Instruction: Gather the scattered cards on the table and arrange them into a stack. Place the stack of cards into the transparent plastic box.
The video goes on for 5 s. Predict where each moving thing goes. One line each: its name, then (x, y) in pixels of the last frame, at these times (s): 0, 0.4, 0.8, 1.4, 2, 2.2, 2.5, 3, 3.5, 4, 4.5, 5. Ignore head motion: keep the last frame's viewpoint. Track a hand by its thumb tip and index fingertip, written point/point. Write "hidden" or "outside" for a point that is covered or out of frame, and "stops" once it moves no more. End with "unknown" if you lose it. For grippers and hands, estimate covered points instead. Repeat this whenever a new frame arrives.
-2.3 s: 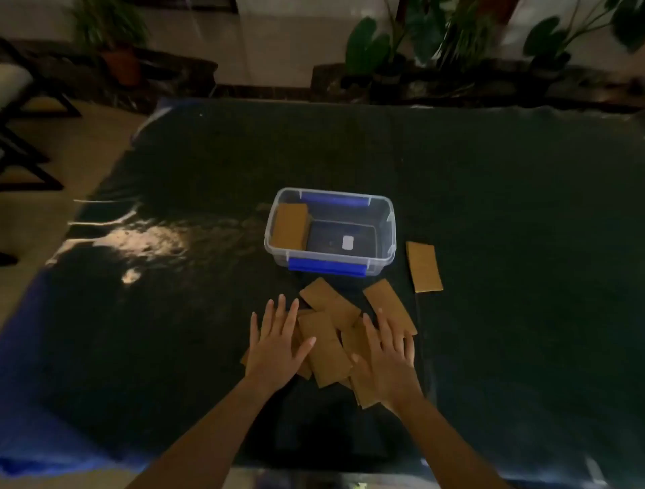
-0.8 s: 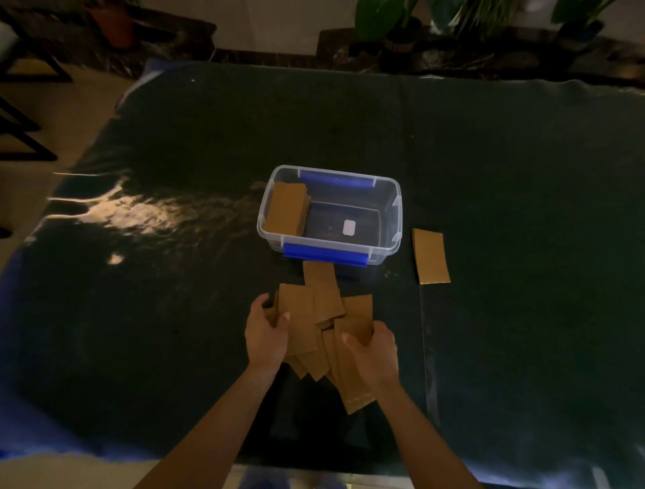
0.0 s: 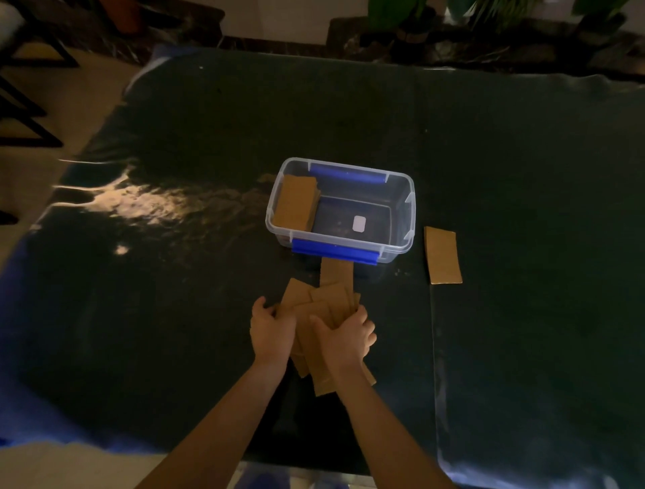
bunch of brown cardboard cards: (322, 331) (327, 335) (320, 328) (324, 341) (341, 325) (361, 315) (349, 309) (340, 307) (342, 318) (471, 262) (452, 250) (455, 257)
left hand: (289, 310)/(262, 294) (301, 313)/(279, 281) (310, 340)/(274, 305) (282, 318)/(265, 303) (282, 307)/(268, 293) (322, 303)/(306, 293) (306, 300)/(296, 285) (336, 296)/(316, 288) (351, 328)/(321, 296) (485, 259)/(456, 228) (465, 250)/(414, 226) (473, 259)/(436, 217)
right hand: (312, 316)/(363, 304) (340, 317)/(369, 303) (317, 377)/(350, 347) (351, 398)/(362, 404) (393, 362)/(396, 369) (417, 343)/(419, 349) (352, 319)/(353, 319) (345, 293)/(371, 284) (330, 302)/(365, 289) (479, 243)/(487, 243) (455, 236)/(468, 236) (455, 246)/(465, 247)

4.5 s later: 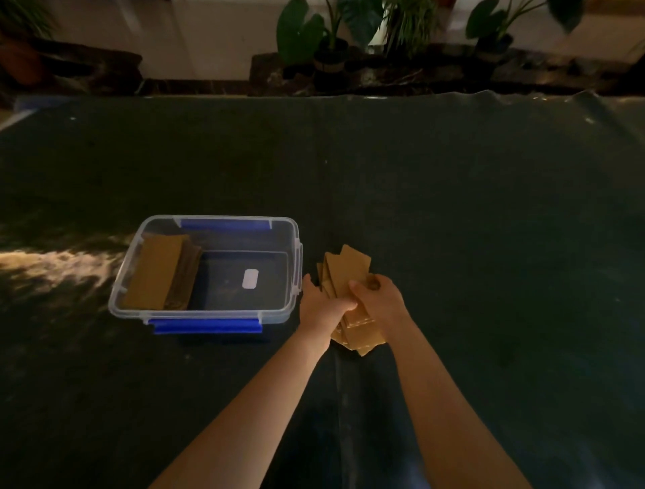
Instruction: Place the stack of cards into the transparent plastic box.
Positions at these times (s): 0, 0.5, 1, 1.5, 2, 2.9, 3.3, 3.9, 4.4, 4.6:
bunch of brown cardboard cards: (351, 296) (350, 307) (249, 395) (210, 405) (196, 419) (209, 403) (215, 405) (213, 400) (225, 389) (225, 391)
left hand: (362, 296)/(312, 272) (367, 307)/(326, 262) (235, 431)/(241, 357) (210, 443)/(201, 353) (197, 441)/(149, 387) (170, 397)/(174, 384) (181, 402)/(187, 387) (205, 427)/(193, 382) (209, 420)/(199, 372) (212, 422)/(198, 374)
right hand: (352, 280)/(372, 274) (349, 294)/(369, 288) (255, 415)/(317, 329) (236, 370)/(232, 352) (240, 366)/(237, 357) (241, 373)/(239, 364) (250, 375)/(247, 359) (240, 395)/(236, 369) (254, 397)/(239, 370) (256, 396)/(237, 373)

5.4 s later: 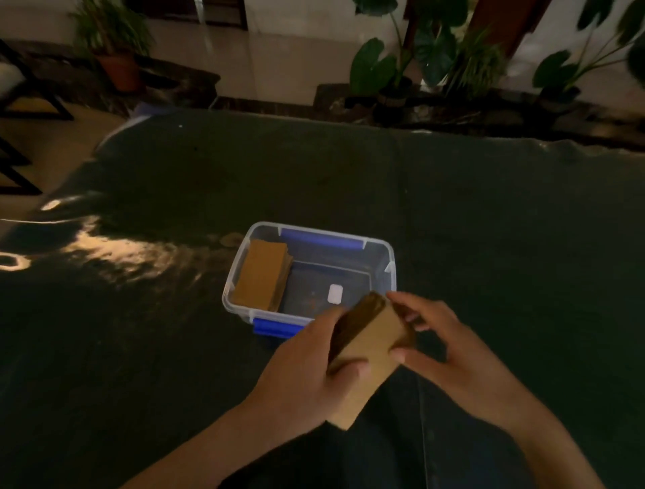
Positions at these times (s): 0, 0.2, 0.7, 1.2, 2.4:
bunch of brown cardboard cards: (367, 355) (369, 279) (354, 286) (365, 301) (369, 312)
left hand: (370, 367)/(361, 311) (377, 274)/(355, 247) (361, 274)/(342, 274) (374, 291)/(351, 288) (385, 302)/(343, 273)
right hand: (393, 356)/(388, 296) (389, 267)/(379, 225) (384, 280)/(381, 273) (392, 291)/(386, 276) (396, 306)/(397, 284)

